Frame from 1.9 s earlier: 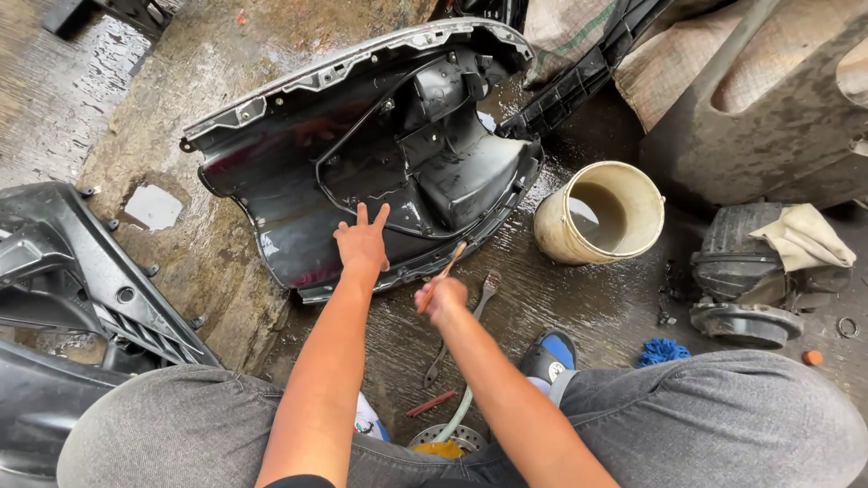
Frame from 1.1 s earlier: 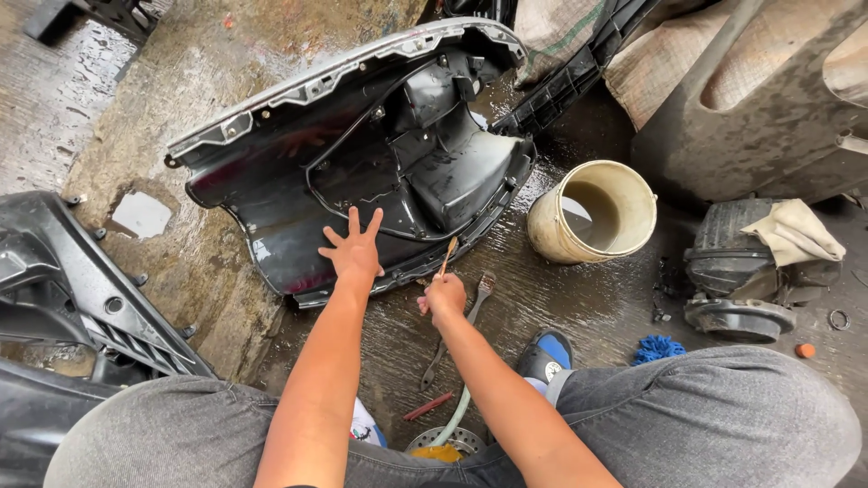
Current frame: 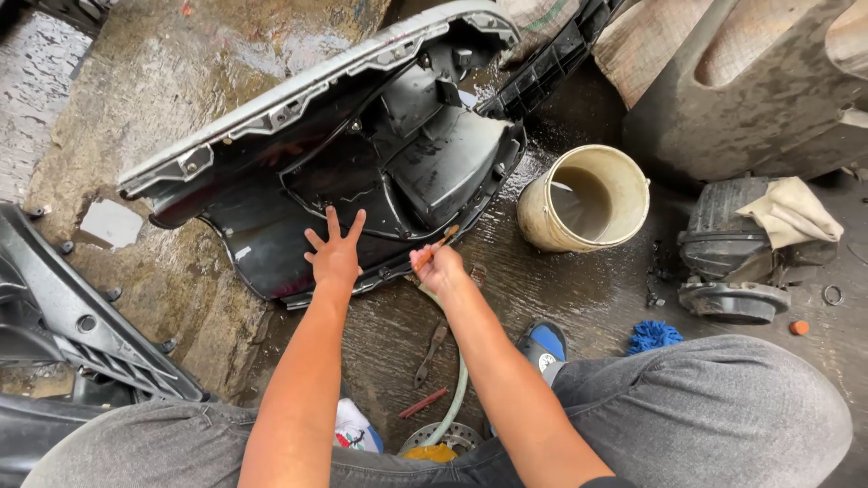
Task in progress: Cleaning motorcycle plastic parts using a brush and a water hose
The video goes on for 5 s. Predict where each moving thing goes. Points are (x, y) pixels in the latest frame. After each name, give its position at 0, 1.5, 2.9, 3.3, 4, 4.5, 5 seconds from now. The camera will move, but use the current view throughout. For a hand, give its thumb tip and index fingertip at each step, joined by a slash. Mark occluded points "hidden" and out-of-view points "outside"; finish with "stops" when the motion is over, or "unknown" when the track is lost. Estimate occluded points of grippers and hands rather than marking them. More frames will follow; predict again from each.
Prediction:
orange-handled toothbrush: (437, 247) (420, 273) (466, 281) (497, 283) (490, 296) stops
dark-handled paintbrush: (467, 291) (467, 291) (467, 291) (467, 291) (605, 150) (588, 183) (497, 189)
right hand: (437, 246)/(427, 247) (416, 288)/(414, 290) (456, 297)/(450, 301) (459, 299)/(474, 306) (623, 152)/(616, 144) (577, 190)/(580, 188) (495, 198)/(488, 197)

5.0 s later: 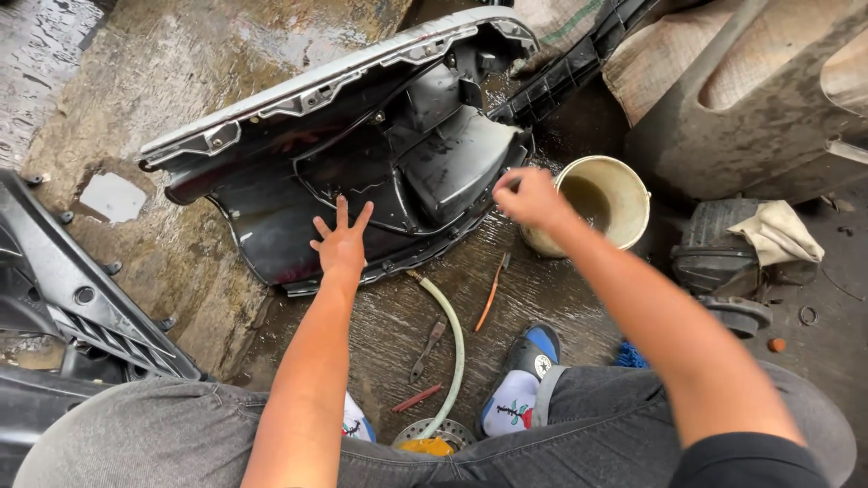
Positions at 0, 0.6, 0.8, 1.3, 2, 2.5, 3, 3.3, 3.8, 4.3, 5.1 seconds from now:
dark-handled paintbrush: (507, 188) (481, 214) (486, 212) (489, 214) (459, 239) (447, 258) (430, 272) (432, 270) (452, 237) (505, 199) (496, 203)
right hand: (500, 197)/(493, 196) (476, 220)/(476, 217) (480, 218)/(476, 217) (482, 217)/(479, 215) (448, 245)/(448, 240) (438, 256)/(439, 253) (425, 275)/(428, 270) (428, 274)/(429, 269) (442, 246)/(443, 244) (497, 207)/(498, 205) (489, 209)/(488, 205)

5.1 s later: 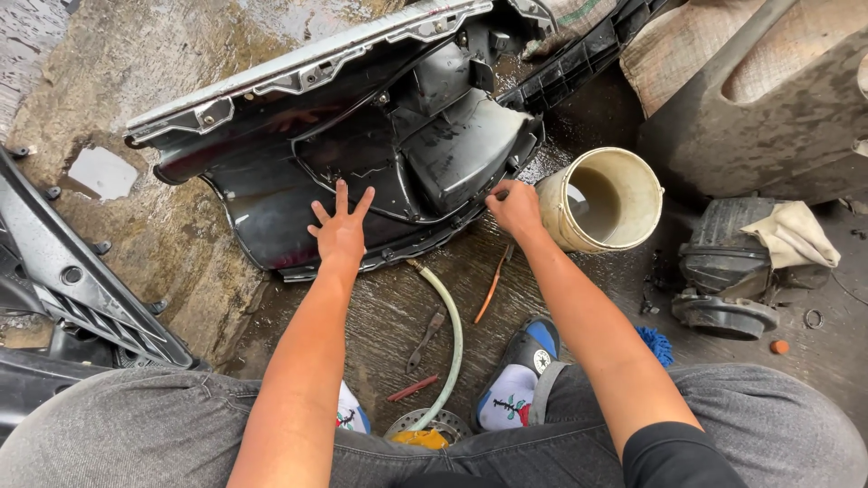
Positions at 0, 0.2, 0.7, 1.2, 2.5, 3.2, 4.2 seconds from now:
dark-handled paintbrush: (499, 194) (492, 198) (491, 189) (620, 168) (531, 129) (523, 145) (511, 165)
right hand: (491, 200)/(490, 195) (485, 206)/(482, 204) (481, 199)/(484, 197) (608, 174)/(606, 176) (536, 145)/(544, 134) (521, 172)/(527, 171) (518, 174)/(525, 179)

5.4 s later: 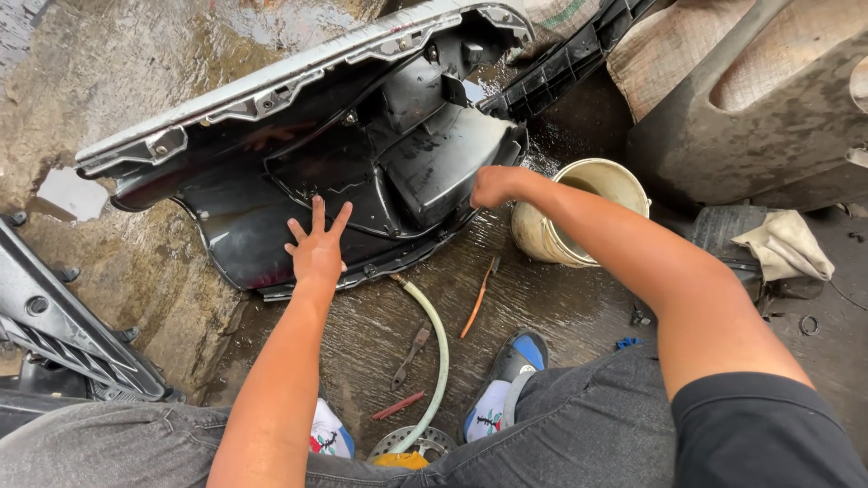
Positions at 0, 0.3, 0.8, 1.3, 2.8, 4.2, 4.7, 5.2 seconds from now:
black plastic fairing with silver rim: (319, 146) (320, 148) (319, 146) (321, 143) (366, 116) (358, 119) stops
dark-handled paintbrush: (473, 203) (505, 166) (509, 159) (515, 132) (578, 194) (564, 107) (548, 146) (553, 153)
left hand: (338, 268)/(345, 204) (337, 268)/(346, 204) (337, 266)/(345, 203) (341, 266)/(348, 202) (398, 241)/(420, 182) (395, 232)/(416, 182) stops
right hand: (479, 208)/(486, 206) (515, 156)/(525, 151) (519, 154)/(526, 155) (534, 127)/(542, 131) (600, 211)/(592, 203) (578, 110)/(574, 112) (560, 151)/(552, 147) (569, 160)/(562, 153)

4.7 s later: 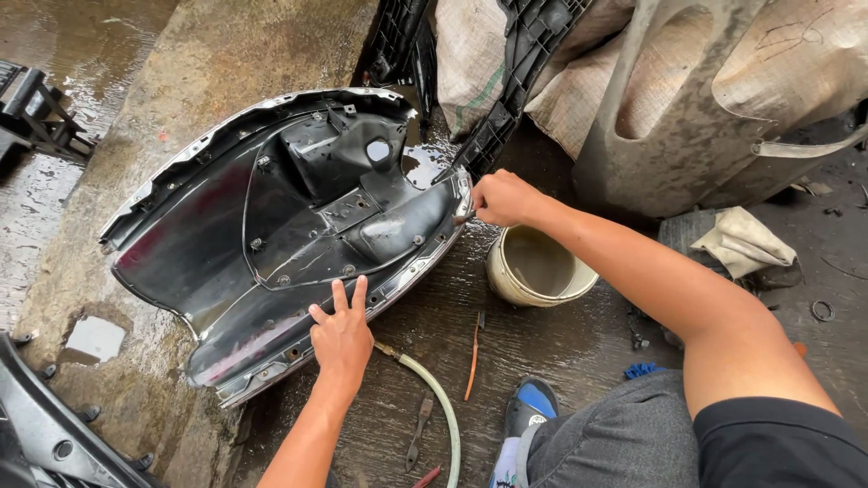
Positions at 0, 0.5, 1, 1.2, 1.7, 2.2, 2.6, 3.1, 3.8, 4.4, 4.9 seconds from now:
black plastic fairing with silver rim: (294, 237) (296, 237) (296, 236) (299, 235) (300, 229) (293, 230) (289, 235) (294, 250) (288, 258) (307, 252) (289, 262)
dark-handled paintbrush: (468, 213) (475, 218) (463, 229) (447, 215) (425, 237) (423, 233) (395, 194) (518, 217) (522, 243) (481, 327) (482, 326)
left hand: (350, 324)/(359, 277) (350, 324)/(359, 275) (350, 319)/(358, 273) (354, 319)/(359, 273) (355, 319)/(362, 274) (355, 316)/(359, 274) (354, 324)/(359, 278) (361, 336)/(360, 333) (361, 351)/(360, 349) (340, 344)/(343, 344) (356, 363)/(329, 321)
right hand: (482, 213)/(476, 212) (492, 219)/(486, 215) (474, 231)/(470, 231) (461, 212)/(455, 210) (433, 232)/(433, 232) (436, 229)/(436, 229) (407, 198)/(407, 199) (533, 213)/(540, 216) (546, 254)/(536, 235) (421, 359)/(430, 344) (485, 343)/(502, 336)

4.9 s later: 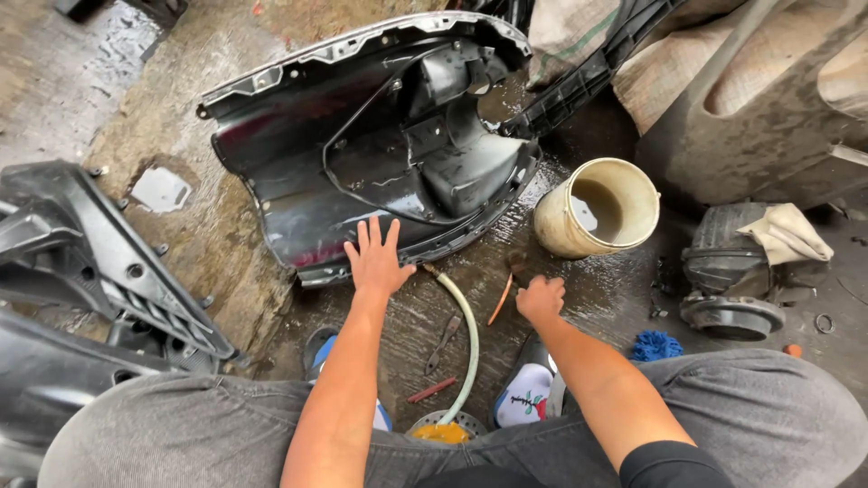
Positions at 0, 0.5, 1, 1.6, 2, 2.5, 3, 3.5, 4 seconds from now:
black plastic fairing with silver rim: (377, 152) (373, 146) (372, 145) (378, 154) (396, 160) (383, 161) stops
dark-handled paintbrush: (521, 272) (463, 208) (443, 197) (505, 207) (518, 273) stops
left hand: (410, 269)/(393, 223) (395, 269)/(402, 214) (393, 265)/(404, 212) (407, 275)/(405, 218) (407, 261)/(408, 256) (427, 278)/(421, 277) (440, 253)/(431, 256) (434, 237)/(431, 234) (399, 220)/(402, 215)
right hand: (519, 289)/(536, 287) (481, 215)/(476, 212) (448, 197)/(445, 195) (517, 225)/(514, 216) (481, 298)/(491, 286) (458, 311)/(464, 298) (463, 300)/(469, 284) (463, 284)/(468, 270) (443, 286)/(438, 266)

